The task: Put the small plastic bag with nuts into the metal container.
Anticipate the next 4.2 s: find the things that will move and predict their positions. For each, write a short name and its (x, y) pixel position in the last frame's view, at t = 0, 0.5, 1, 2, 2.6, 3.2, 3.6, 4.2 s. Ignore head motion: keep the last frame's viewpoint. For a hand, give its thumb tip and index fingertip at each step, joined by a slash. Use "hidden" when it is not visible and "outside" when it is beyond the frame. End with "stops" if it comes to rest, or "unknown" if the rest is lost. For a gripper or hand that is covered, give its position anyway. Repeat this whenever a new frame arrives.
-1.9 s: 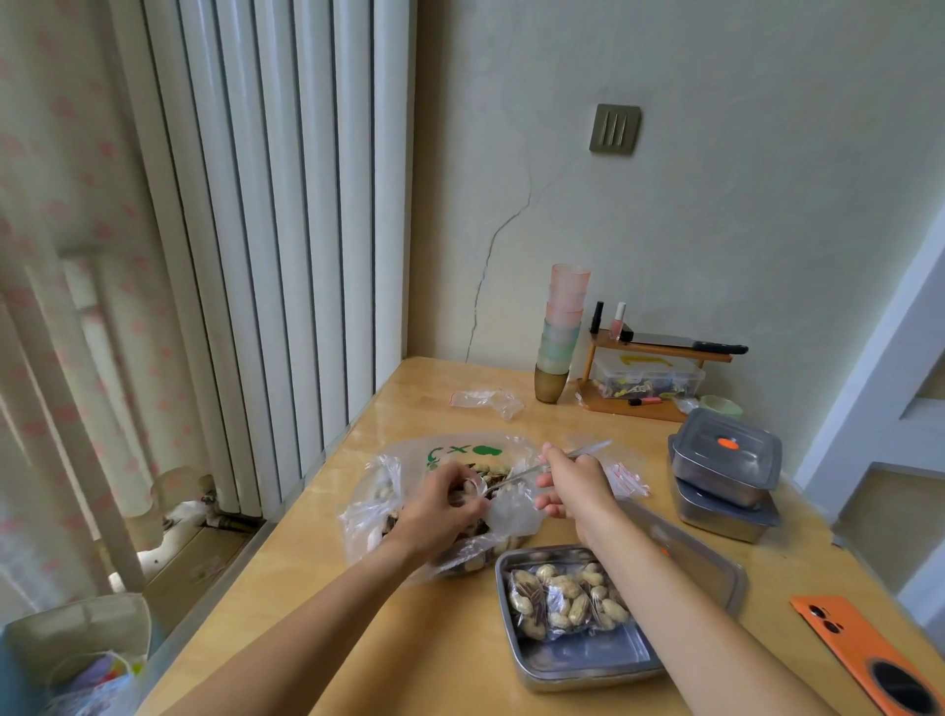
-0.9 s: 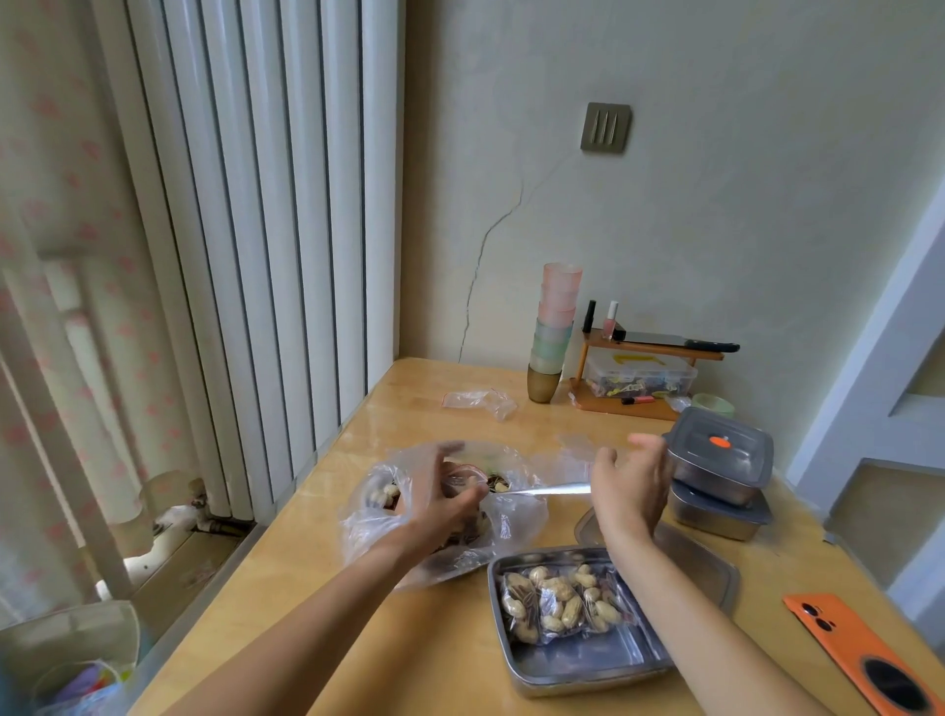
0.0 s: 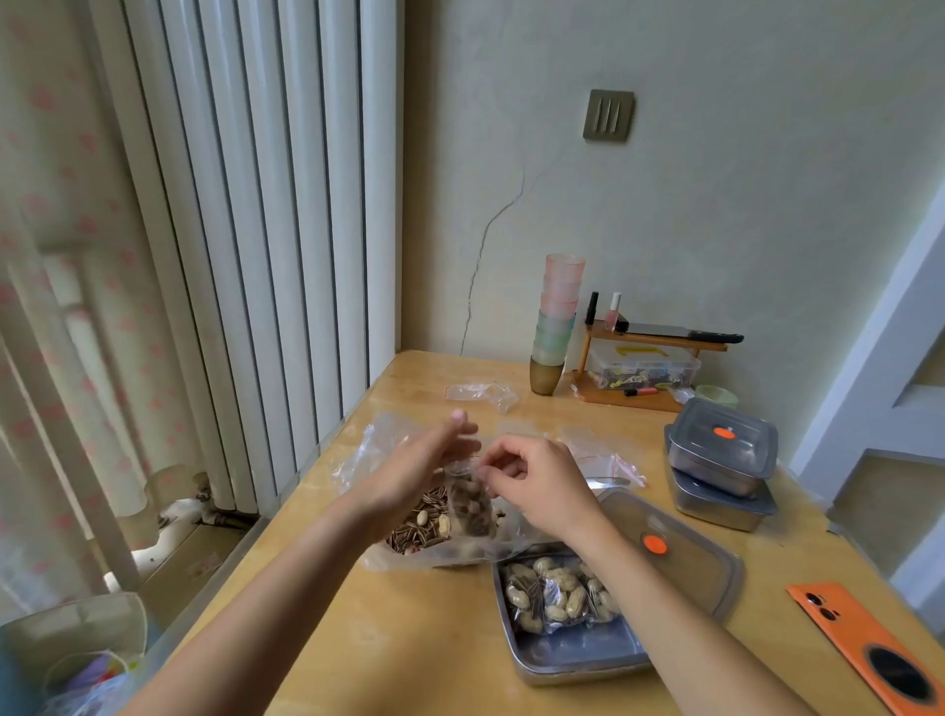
left hand: (462, 417)/(481, 429) (403, 466)/(409, 454) (467, 480)/(468, 463) (319, 459)/(343, 449) (479, 499)/(471, 476) (456, 471)/(457, 477) (462, 478)/(458, 484) (464, 480)/(458, 475)

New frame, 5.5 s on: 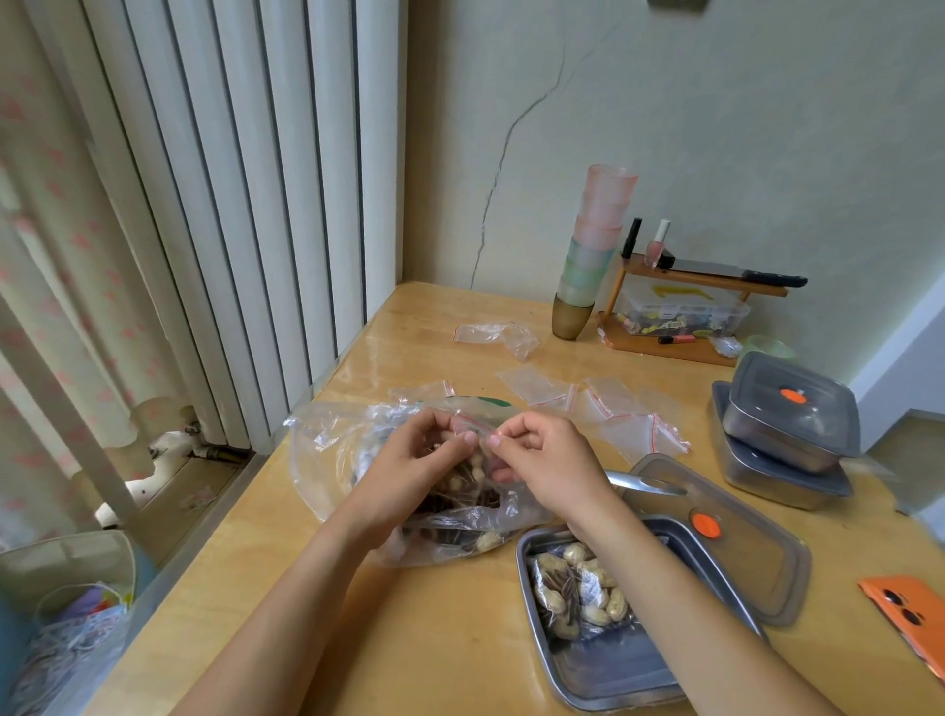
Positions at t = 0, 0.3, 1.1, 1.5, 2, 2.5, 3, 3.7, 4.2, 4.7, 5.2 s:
small zip bag of nuts: (465, 469) (453, 455) (453, 464) (449, 461) (445, 443) (451, 470) (446, 465) (445, 462) (438, 446) (443, 451) (448, 468)
left hand: (471, 432)/(469, 439) (468, 460)/(451, 450) (479, 495)/(448, 450) (471, 473)/(442, 447) (460, 469)/(445, 429) (448, 484)/(450, 448) (446, 477)/(441, 450) (447, 472)/(448, 453) (442, 457)/(441, 440) (441, 428)/(443, 431) (420, 437)/(447, 403)
right hand: (492, 438)/(494, 444) (503, 437)/(497, 440) (487, 463)/(480, 456) (498, 453)/(486, 454) (497, 452)/(488, 453) (494, 453)/(483, 453) (495, 450)/(486, 450) (505, 456)/(466, 465) (460, 454)/(466, 462) (467, 434)/(470, 427) (474, 438)/(475, 448)

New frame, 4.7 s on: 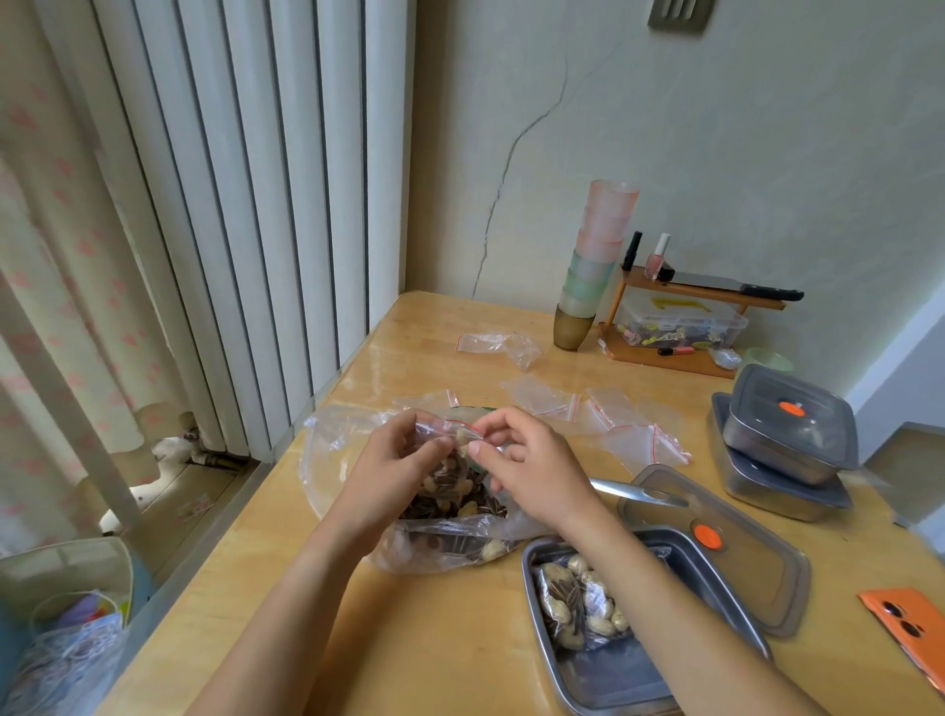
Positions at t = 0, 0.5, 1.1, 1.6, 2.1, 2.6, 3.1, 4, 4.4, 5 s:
small zip bag of nuts: (449, 461) (454, 478) (466, 478) (468, 490) (466, 488) (466, 492) (472, 492) stops
left hand: (448, 438)/(449, 441) (427, 446)/(454, 413) (480, 467)/(472, 448) (476, 453)/(475, 463) (478, 447)/(474, 456) (469, 452)/(461, 459) (471, 452)/(462, 463) (465, 458)/(462, 467) (476, 455)/(469, 466) (467, 455)/(465, 463)
right hand: (473, 444)/(476, 437) (480, 448)/(481, 458) (487, 446)/(488, 455) (488, 442)/(486, 451) (480, 443)/(484, 454) (475, 445)/(479, 455) (485, 445)/(485, 454) stops

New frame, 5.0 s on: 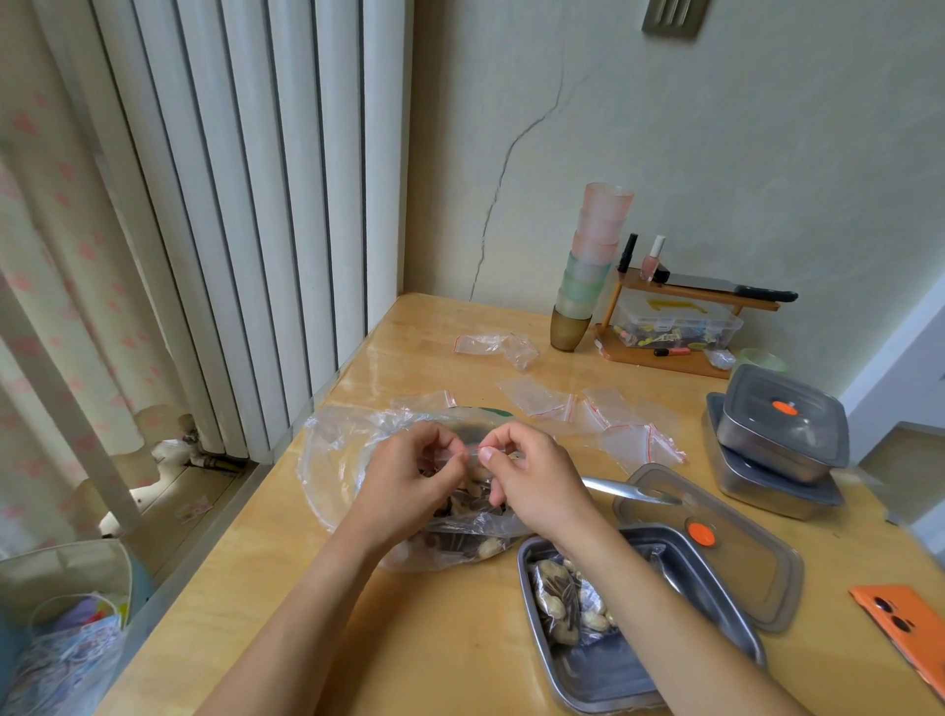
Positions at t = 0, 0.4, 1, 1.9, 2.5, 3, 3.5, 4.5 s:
small zip bag of nuts: (471, 489) (468, 487) (468, 486) (469, 490) (470, 485) (467, 484) (473, 472) (489, 475)
left hand: (464, 454)/(462, 462) (462, 453)/(458, 462) (459, 451)/(457, 456) (466, 452)/(464, 460) (462, 445)/(460, 456) (472, 450)/(470, 459) (489, 473)/(463, 423) (494, 464)/(497, 442)
right hand: (487, 447)/(483, 455) (487, 447)/(483, 455) (490, 448)/(490, 454) (480, 455)/(483, 461) (484, 448)/(490, 453) (484, 450)/(488, 461) (501, 436)/(502, 443) (501, 450)/(500, 451)

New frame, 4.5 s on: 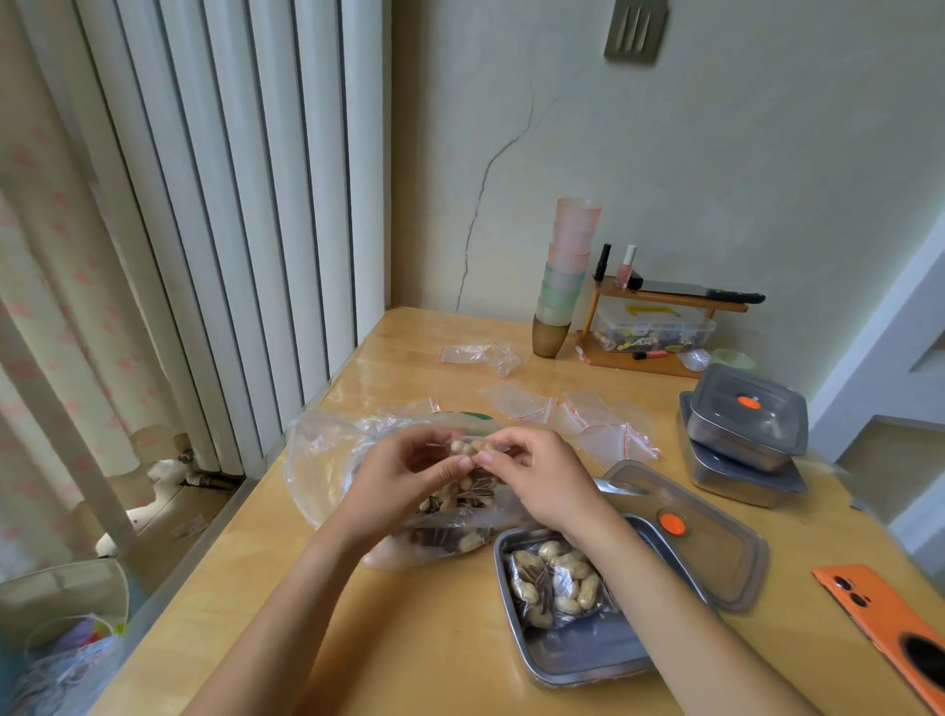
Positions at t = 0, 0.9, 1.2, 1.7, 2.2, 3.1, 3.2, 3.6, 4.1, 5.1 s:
small zip bag of nuts: (467, 472) (596, 652) (602, 660) (591, 670) (587, 669) hidden hidden hidden (562, 663) (562, 663)
empty small zip bag: (413, 407) (413, 407) (413, 407) (413, 407) (413, 407) (413, 407) (413, 407) (421, 393) (430, 427) (439, 485)
left hand: (470, 462)/(473, 441) (577, 601)/(549, 587) (584, 608)/(541, 603) (526, 600)/(531, 614) (526, 587)/(507, 606) (448, 490)/(452, 482) (448, 488)/(451, 482) (447, 490)/(452, 480) (420, 464)/(412, 442) (437, 501)/(432, 456)
right hand: (478, 449)/(477, 450) (575, 592)/(570, 589) (584, 583)/(573, 582) (549, 607)/(542, 613) (558, 612)/(557, 619) (467, 391)/(456, 405) (439, 399)/(447, 412) (446, 391)/(452, 400) (464, 433)/(452, 431) (446, 492)/(438, 498)

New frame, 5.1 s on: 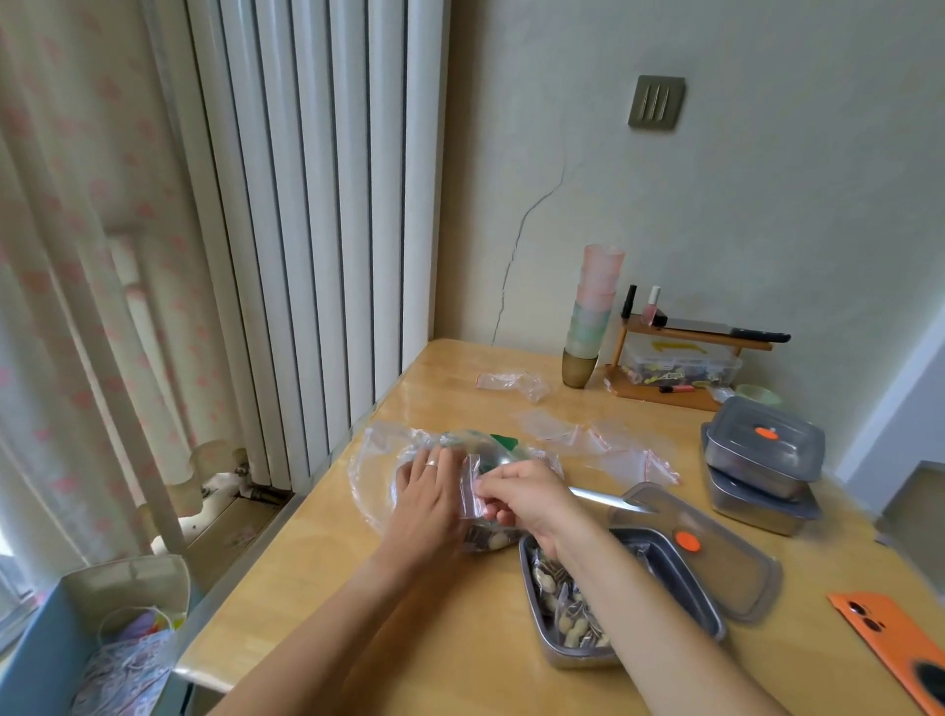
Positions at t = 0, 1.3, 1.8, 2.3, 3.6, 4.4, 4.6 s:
empty small zip bag: (472, 484) (454, 485) (450, 479) (449, 485) (439, 494) (445, 491) (447, 496)
left hand: (470, 503)/(467, 462) (446, 481)/(447, 503) (452, 486)/(453, 497) (450, 487)/(449, 502) (430, 483)/(427, 511) (433, 486)/(421, 508) (434, 477)/(433, 496)
right hand: (478, 492)/(472, 496) (458, 495)/(461, 501) (462, 490)/(467, 496) (465, 495)/(468, 500) (459, 513)/(460, 519) (466, 508)/(455, 504) (457, 512)/(448, 505)

